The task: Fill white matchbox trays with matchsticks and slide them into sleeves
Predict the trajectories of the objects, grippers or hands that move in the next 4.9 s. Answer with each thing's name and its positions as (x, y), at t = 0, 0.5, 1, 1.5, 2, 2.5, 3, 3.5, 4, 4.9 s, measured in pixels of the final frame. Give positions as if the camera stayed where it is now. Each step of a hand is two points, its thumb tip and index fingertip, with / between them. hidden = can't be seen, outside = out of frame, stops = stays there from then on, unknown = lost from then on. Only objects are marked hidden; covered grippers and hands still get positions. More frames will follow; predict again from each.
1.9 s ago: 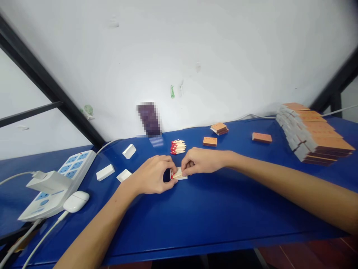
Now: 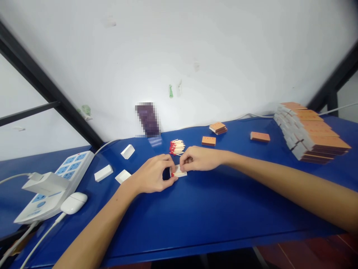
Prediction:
left hand: (176, 178)/(174, 177) (178, 177)/(177, 175) (181, 179)/(180, 169) (168, 158)/(172, 154) (170, 161)/(175, 154) (171, 161)/(175, 154) (171, 161)/(176, 154) stops
right hand: (183, 170)/(184, 174) (187, 171)/(184, 173) (184, 157)/(185, 158) (185, 156)/(185, 158) (185, 156)/(183, 158) (185, 157)/(184, 159) (185, 157)/(181, 156) (185, 157)/(181, 157) (185, 157)/(184, 159) (185, 158)/(179, 159)

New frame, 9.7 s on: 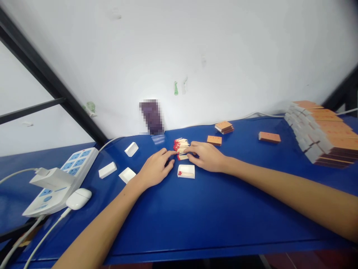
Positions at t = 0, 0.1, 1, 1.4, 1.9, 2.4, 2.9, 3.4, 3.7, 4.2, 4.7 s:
left hand: (174, 160)/(178, 153) (174, 160)/(178, 153) (175, 160)/(179, 154) (175, 160)/(180, 155) (174, 161)/(182, 155) (173, 161)/(182, 156) (174, 161)/(181, 155) (174, 159)/(181, 156) (179, 160)/(181, 159) (179, 163)/(178, 161) (181, 160)/(177, 162)

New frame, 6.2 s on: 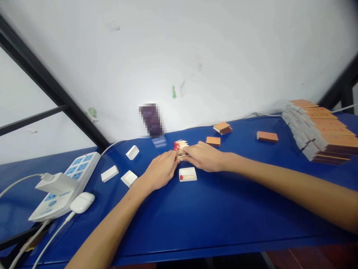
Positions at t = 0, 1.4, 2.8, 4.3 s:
small bunch of red-tipped matchsticks: (181, 156) (188, 170) (187, 172) (187, 174)
left hand: (181, 160)/(177, 164) (181, 172)/(187, 172) (178, 170)/(182, 171) (174, 160)/(177, 159)
right hand: (184, 158)/(189, 161) (194, 169)/(196, 174) (195, 171)/(192, 173) (191, 157)/(183, 153)

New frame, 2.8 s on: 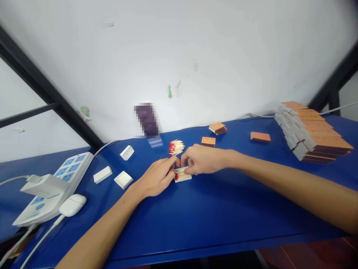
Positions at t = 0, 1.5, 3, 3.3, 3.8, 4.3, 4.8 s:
left hand: (173, 171)/(176, 172) (168, 160)/(171, 159) (169, 162)/(173, 154) (170, 163)/(174, 155) (171, 162)/(174, 153) (172, 162)/(174, 154) (173, 162)/(176, 152)
right hand: (189, 172)/(186, 174) (186, 157)/(178, 154) (185, 158)/(177, 155) (185, 158)/(176, 154) (184, 158)/(178, 152) (184, 159)/(177, 153) (184, 158)/(175, 153)

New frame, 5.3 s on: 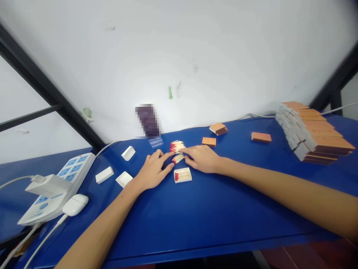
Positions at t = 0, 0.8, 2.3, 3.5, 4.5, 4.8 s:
right hand: (186, 157)/(178, 151) (187, 157)/(178, 154) (186, 158)/(178, 153) (187, 155)/(179, 152) (187, 159)/(179, 160) (188, 157)/(178, 155)

